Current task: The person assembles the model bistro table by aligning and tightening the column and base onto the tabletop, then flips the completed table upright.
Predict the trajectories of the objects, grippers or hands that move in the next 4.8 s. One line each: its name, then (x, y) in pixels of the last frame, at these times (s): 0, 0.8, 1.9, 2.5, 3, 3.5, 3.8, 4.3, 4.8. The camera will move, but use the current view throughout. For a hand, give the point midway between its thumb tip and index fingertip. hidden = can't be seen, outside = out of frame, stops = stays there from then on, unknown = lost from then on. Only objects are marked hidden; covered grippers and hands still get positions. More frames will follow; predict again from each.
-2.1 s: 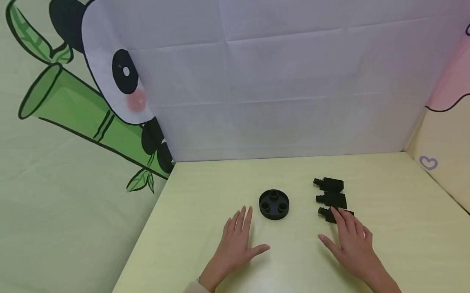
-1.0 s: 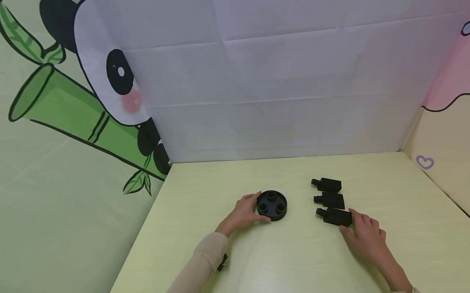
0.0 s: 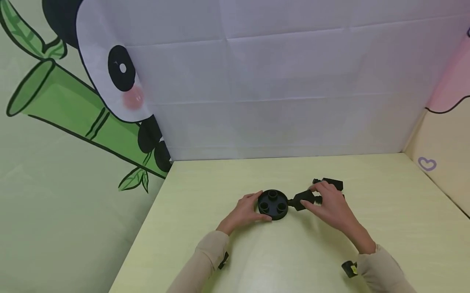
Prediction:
black table leg with threaded tip: (303, 200) (285, 197) (283, 195) (286, 197) (285, 199) (285, 198) (284, 198) (277, 202) (278, 197)
right hand: (299, 197) (276, 192) (275, 190) (279, 194) (280, 202) (279, 198) (279, 199) (273, 204) (271, 195)

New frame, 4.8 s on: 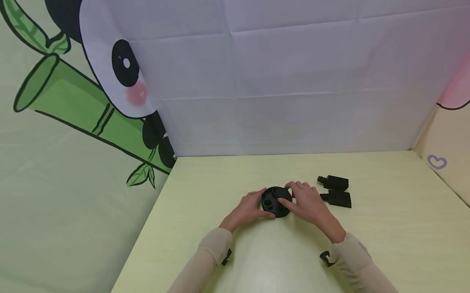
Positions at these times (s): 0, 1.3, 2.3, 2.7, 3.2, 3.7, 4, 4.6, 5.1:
black table leg with threaded tip: (338, 199) (338, 199) (338, 199) (338, 199) (338, 199) (338, 199) (338, 199) (340, 190) (334, 189)
right hand: (276, 194) (280, 189) (284, 196) (284, 199) (285, 200) (286, 197) (311, 189) (341, 191) (333, 191)

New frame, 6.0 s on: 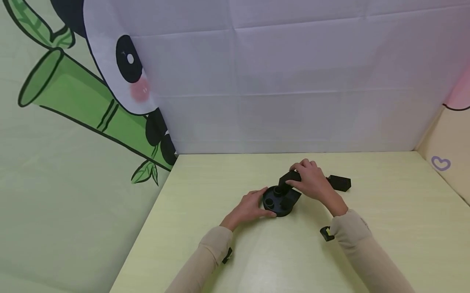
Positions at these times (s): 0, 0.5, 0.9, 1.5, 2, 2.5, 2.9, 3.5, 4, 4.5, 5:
right hand: (283, 177) (279, 178) (272, 177) (277, 181) (277, 182) (276, 182) (274, 183) (271, 177) (272, 176) (275, 175) (276, 172)

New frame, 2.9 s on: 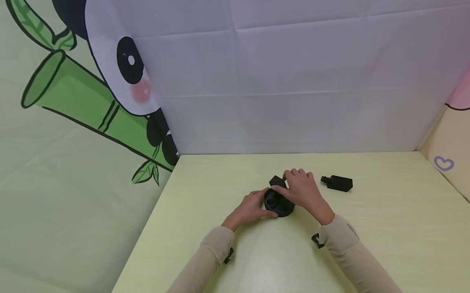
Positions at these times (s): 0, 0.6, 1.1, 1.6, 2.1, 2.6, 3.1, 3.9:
right hand: (273, 184) (269, 178) (270, 177) (273, 176) (275, 173) (279, 174) (280, 177) (280, 184)

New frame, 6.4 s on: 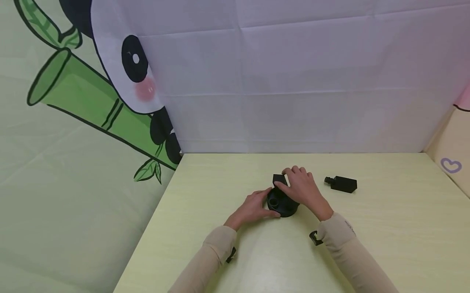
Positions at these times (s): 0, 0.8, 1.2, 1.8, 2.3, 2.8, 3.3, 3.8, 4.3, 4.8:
black table leg with threaded tip: (343, 184) (343, 184) (343, 184) (343, 184) (343, 184) (343, 184) (343, 184) (341, 185) (339, 186) (295, 185)
right hand: (273, 178) (276, 178) (277, 178) (277, 175) (278, 177) (278, 178) (295, 175) (341, 183) (335, 182) (289, 181)

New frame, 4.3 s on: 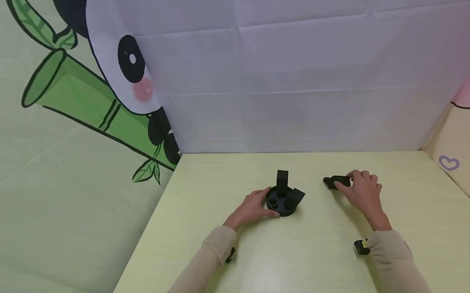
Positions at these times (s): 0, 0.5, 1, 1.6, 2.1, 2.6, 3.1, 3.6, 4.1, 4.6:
black table leg with threaded tip: (339, 182) (294, 183) (276, 193) (269, 190) (268, 189) (273, 189) (275, 191) (278, 194) stops
right hand: (334, 179) (289, 179) (270, 192) (260, 187) (261, 186) (265, 185) (269, 184) (271, 191) stops

